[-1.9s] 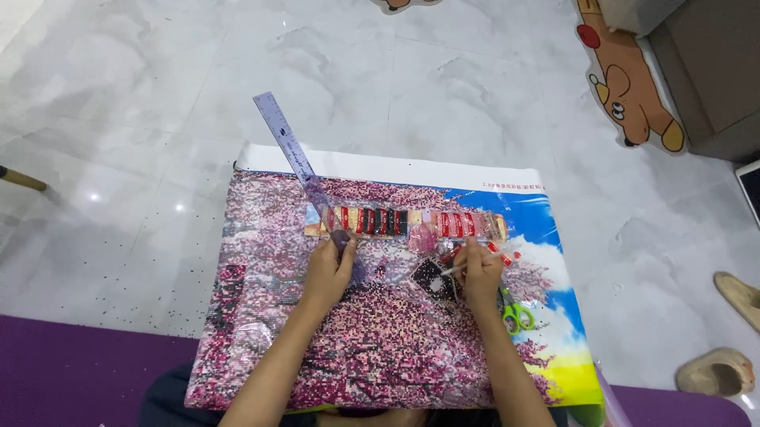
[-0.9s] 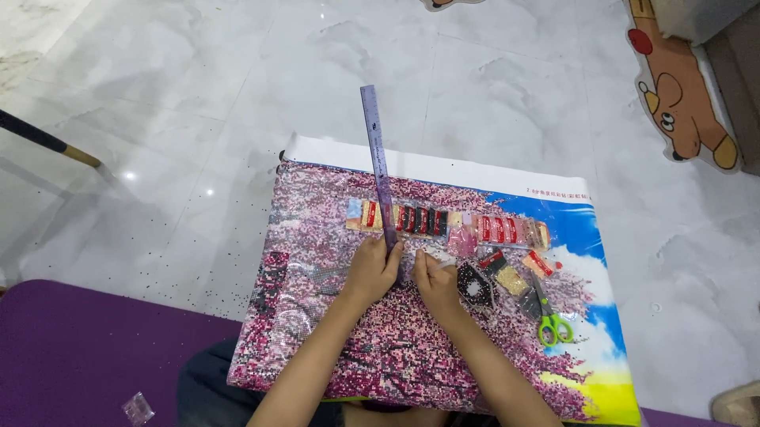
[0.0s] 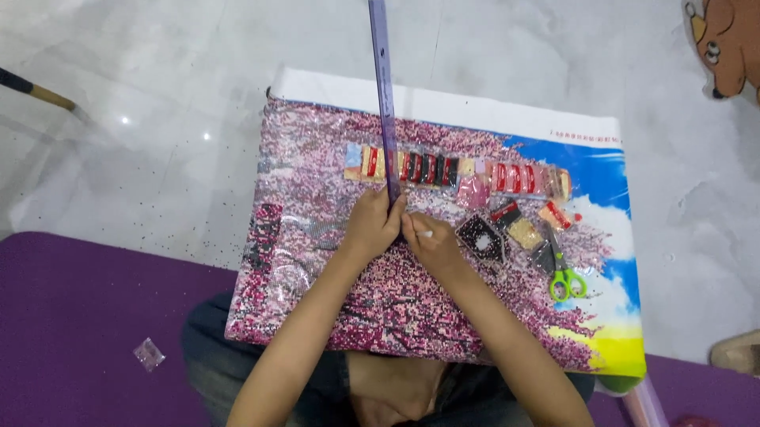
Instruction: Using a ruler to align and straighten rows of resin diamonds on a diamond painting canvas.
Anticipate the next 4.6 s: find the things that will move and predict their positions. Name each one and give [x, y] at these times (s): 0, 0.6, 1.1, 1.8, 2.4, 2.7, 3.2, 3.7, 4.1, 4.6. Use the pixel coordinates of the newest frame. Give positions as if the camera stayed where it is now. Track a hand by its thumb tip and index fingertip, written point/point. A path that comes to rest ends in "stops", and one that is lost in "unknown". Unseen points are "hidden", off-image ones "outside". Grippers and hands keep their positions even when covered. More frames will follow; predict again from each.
translucent purple ruler: [387, 113] [387, 115] [386, 115] [383, 112] [380, 111] [381, 110] [329, 108] [334, 112] [348, 156] [481, 343]
white diamond applicator pen: [425, 232] [444, 220] [425, 224] [438, 211] [435, 213] [437, 214] [433, 220] [413, 225] [494, 283] [485, 397]
left hand: [403, 202]/[398, 208] [402, 200]/[400, 205] [402, 198]/[398, 204] [400, 194]/[397, 205] [399, 194]/[397, 205] [400, 194]/[398, 205] [385, 180]/[389, 194] [387, 186]/[391, 194] [412, 243]/[410, 240] outside/[474, 407]
right hand: [402, 216]/[411, 235] [417, 211]/[415, 236] [402, 210]/[409, 233] [413, 202]/[409, 227] [409, 203]/[406, 230] [414, 205]/[410, 232] [407, 217]/[407, 190] [399, 233]/[415, 172] [467, 252]/[464, 252] [465, 376]/[499, 340]

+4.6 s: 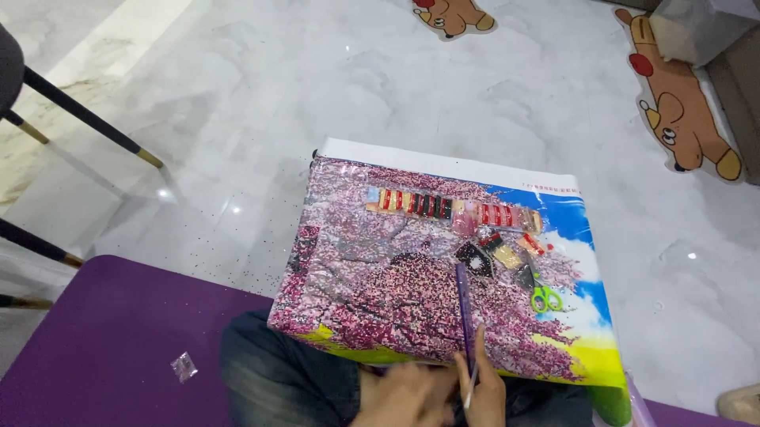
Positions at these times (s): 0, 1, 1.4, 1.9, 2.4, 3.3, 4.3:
translucent purple ruler: [468, 332] [420, 322] [416, 320] [412, 319] [443, 323] [415, 328] [413, 338]
white diamond applicator pen: [473, 380] [436, 330] [433, 334] [428, 330] [454, 341] [447, 362] [439, 371]
left hand: [447, 414]/[458, 371] [405, 294]/[402, 267] [402, 289]/[398, 266] [408, 294]/[403, 265] [387, 289]/[382, 252] [424, 290]/[420, 264] [422, 300]/[420, 272]
right hand: [455, 361]/[483, 329] [419, 338]/[429, 310] [415, 340]/[425, 315] [405, 343]/[420, 319] [441, 352]/[456, 320] [408, 382]/[424, 356] [412, 396]/[405, 384]

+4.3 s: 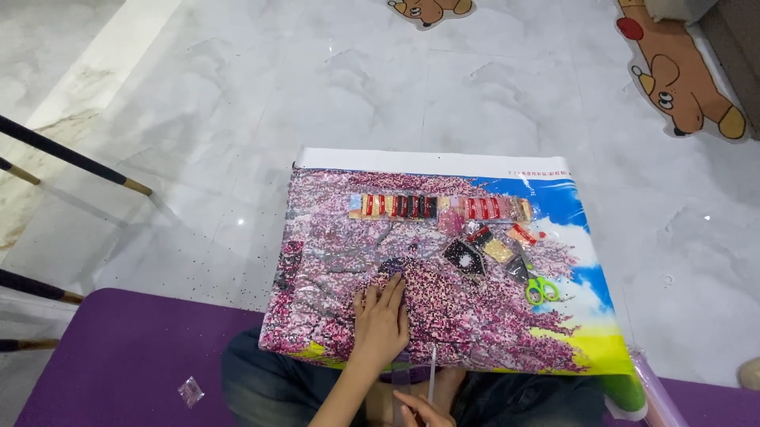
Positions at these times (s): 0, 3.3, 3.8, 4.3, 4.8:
translucent purple ruler: [399, 350] [381, 298] [326, 168] [329, 161] [300, 170]
white diamond applicator pen: [431, 380] [495, 379] [517, 297] [475, 219] [493, 234]
left hand: [403, 310]/[399, 281] [400, 373]/[412, 366] [359, 207]/[367, 199] [394, 208]/[390, 209] [376, 199]/[375, 202]
right hand: [405, 409]/[397, 396] [467, 369]/[443, 363] [524, 282]/[506, 267] [480, 202]/[453, 216] [478, 221]/[469, 245]

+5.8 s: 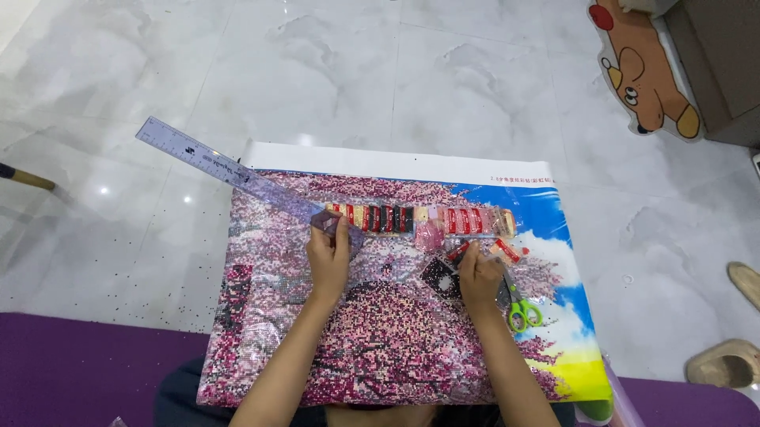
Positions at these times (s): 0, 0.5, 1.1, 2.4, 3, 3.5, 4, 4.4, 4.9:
translucent purple ruler: [252, 181] [259, 181] [262, 177] [265, 173] [273, 170] [338, 172] stops
white diamond applicator pen: [490, 260] [484, 261] [488, 258] [482, 263] [478, 261] [406, 258] stops
left hand: [344, 220]/[342, 217] [346, 221]/[348, 218] [348, 221]/[349, 217] [349, 223]/[351, 219] [349, 222]/[352, 221] [365, 236]/[366, 240] stops
right hand: [472, 247]/[459, 272] [471, 245]/[460, 274] [475, 243]/[457, 269] [496, 240]/[469, 266] [509, 234]/[484, 257] [384, 245]/[384, 271] [384, 247]/[386, 273] [388, 248]/[384, 271] [382, 255]/[385, 280]

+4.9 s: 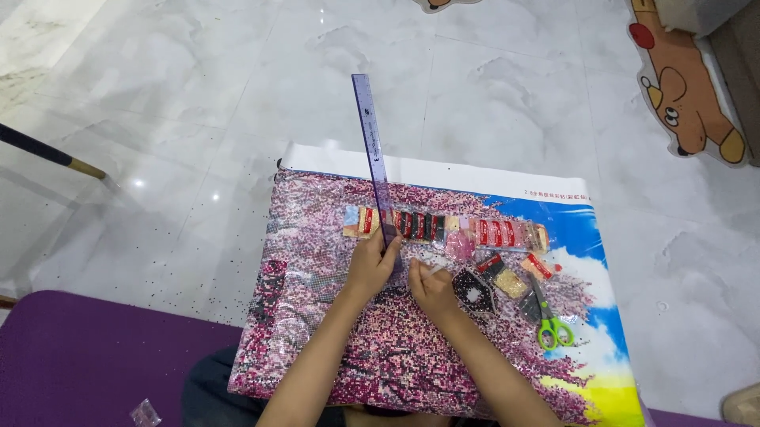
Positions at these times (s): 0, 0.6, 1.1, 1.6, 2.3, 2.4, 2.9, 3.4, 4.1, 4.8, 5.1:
translucent purple ruler: [379, 176] [379, 176] [362, 170] [362, 168] [366, 174] [367, 175] [366, 171] [366, 172] [361, 172] [355, 178] [354, 178]
white diamond applicator pen: [435, 269] [477, 266] [518, 280] [516, 277] [447, 275] [446, 277] [434, 284] [442, 276] [523, 269] [520, 274] [519, 275]
right hand: [413, 262]/[414, 287] [448, 256]/[442, 286] [501, 263]/[491, 288] [498, 262]/[486, 286] [418, 261]/[415, 284] [415, 264]/[414, 285] [406, 268]/[411, 290] [416, 265]/[413, 286] [492, 246]/[479, 257] [496, 259]/[483, 282] [499, 259]/[485, 283]

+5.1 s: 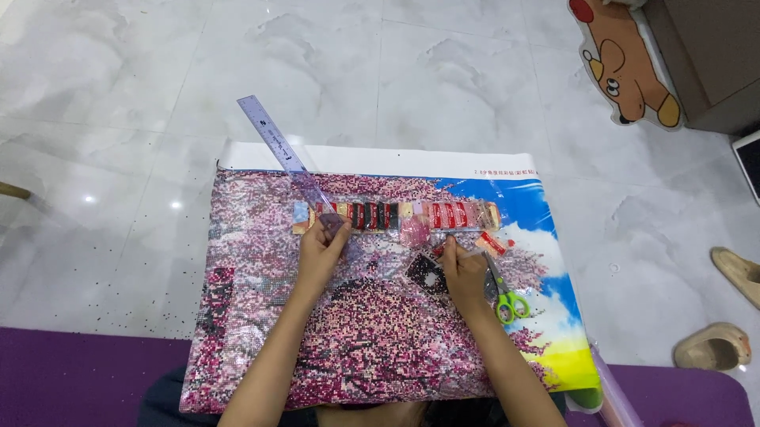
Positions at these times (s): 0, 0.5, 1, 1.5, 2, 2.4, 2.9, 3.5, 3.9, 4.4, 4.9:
translucent purple ruler: [297, 172] [294, 171] [306, 164] [330, 179] [399, 198] [395, 195] [375, 189] [276, 183] [285, 191] [305, 190] [314, 189]
white diamond applicator pen: [470, 255] [463, 259] [417, 268] [469, 264] [490, 267] [490, 262] [479, 259] [481, 265] [390, 259] [381, 262] [382, 258]
left hand: [348, 229]/[348, 225] [346, 228]/[347, 225] [347, 232]/[348, 232] [387, 249]/[386, 251] [442, 272]/[431, 266] [437, 262]/[427, 261] [425, 254]/[417, 246] [350, 243]/[345, 248] [339, 255]/[336, 253] stops
right hand: [450, 241]/[439, 267] [472, 235]/[451, 259] [429, 234]/[418, 264] [450, 252]/[443, 274] [471, 250]/[462, 282] [471, 248]/[465, 281] [460, 251]/[454, 276] [463, 250]/[444, 272] [367, 247]/[365, 275] [354, 255]/[360, 277] [356, 253]/[359, 274]

